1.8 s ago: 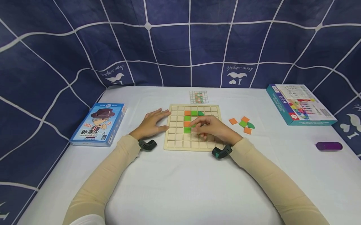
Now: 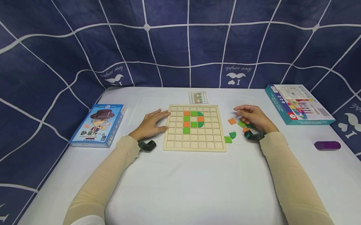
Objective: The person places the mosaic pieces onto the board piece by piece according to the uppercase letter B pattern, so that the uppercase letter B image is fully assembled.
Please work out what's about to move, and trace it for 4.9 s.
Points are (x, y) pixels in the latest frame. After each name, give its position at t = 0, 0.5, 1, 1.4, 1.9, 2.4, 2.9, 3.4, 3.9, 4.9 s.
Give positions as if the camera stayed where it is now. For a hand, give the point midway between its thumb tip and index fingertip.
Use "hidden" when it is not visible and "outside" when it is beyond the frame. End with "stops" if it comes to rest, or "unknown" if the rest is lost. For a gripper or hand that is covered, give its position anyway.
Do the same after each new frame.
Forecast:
orange square tile: (232, 121) (232, 121) (232, 121) (231, 119) (228, 117) (220, 115) (210, 117) (201, 122) (194, 125) (194, 130)
right hand: (235, 111) (234, 119) (235, 122) (233, 121) (230, 118) (222, 116) (211, 118) (202, 122) (195, 126) (194, 132)

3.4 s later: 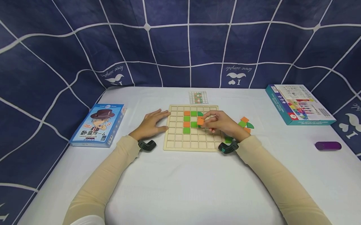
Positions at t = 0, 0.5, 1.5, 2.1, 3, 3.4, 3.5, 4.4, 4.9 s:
orange square tile: (201, 122) (194, 125) (194, 130) stops
right hand: (202, 122) (196, 126) (195, 132) (196, 129) (230, 123) (235, 126) (235, 128) (233, 134) (235, 131)

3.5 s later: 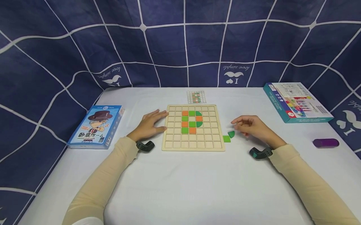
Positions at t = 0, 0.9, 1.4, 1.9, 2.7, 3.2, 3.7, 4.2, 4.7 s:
dark green quarter-circle tile: (231, 134) (231, 132) (232, 130) (226, 128) (208, 127) (201, 130) stops
right hand: (233, 127) (231, 133) (233, 130) (226, 127) (207, 125) (200, 128) (199, 130) (199, 130) (214, 116)

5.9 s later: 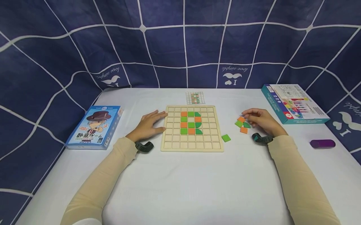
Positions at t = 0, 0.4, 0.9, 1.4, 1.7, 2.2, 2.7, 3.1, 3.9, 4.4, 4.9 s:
orange square tile: (241, 119) (241, 120) (240, 118) (239, 113) (235, 112) (224, 111) (215, 114) (207, 117) (190, 126) (185, 133) (183, 137)
right hand: (244, 116) (242, 119) (242, 118) (241, 115) (237, 112) (226, 113) (216, 115) (208, 119) (191, 128) (185, 135) (184, 139)

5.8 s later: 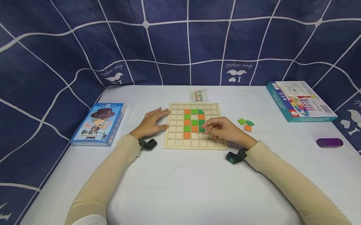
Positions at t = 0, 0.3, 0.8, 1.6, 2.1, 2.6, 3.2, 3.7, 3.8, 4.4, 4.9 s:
light green square tile: (230, 136) (230, 136) (230, 136) (229, 135) (229, 134) (220, 130) (207, 131) (203, 134) stops
right hand: (203, 131) (217, 127) (229, 128) (232, 136) (232, 135) (223, 132) (210, 133) (205, 136) (205, 137) (205, 136) (222, 120)

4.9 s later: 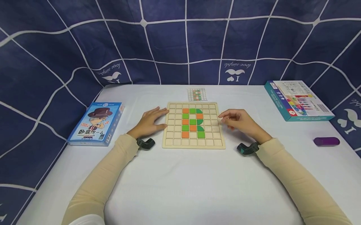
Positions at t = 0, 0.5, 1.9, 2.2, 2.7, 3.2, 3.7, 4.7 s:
light green square tile: (239, 120) (239, 120) (238, 119) (238, 118) (237, 116) (227, 113) (212, 119) (189, 136)
right hand: (220, 119) (243, 111) (240, 118) (240, 118) (240, 117) (229, 115) (214, 121) (191, 138)

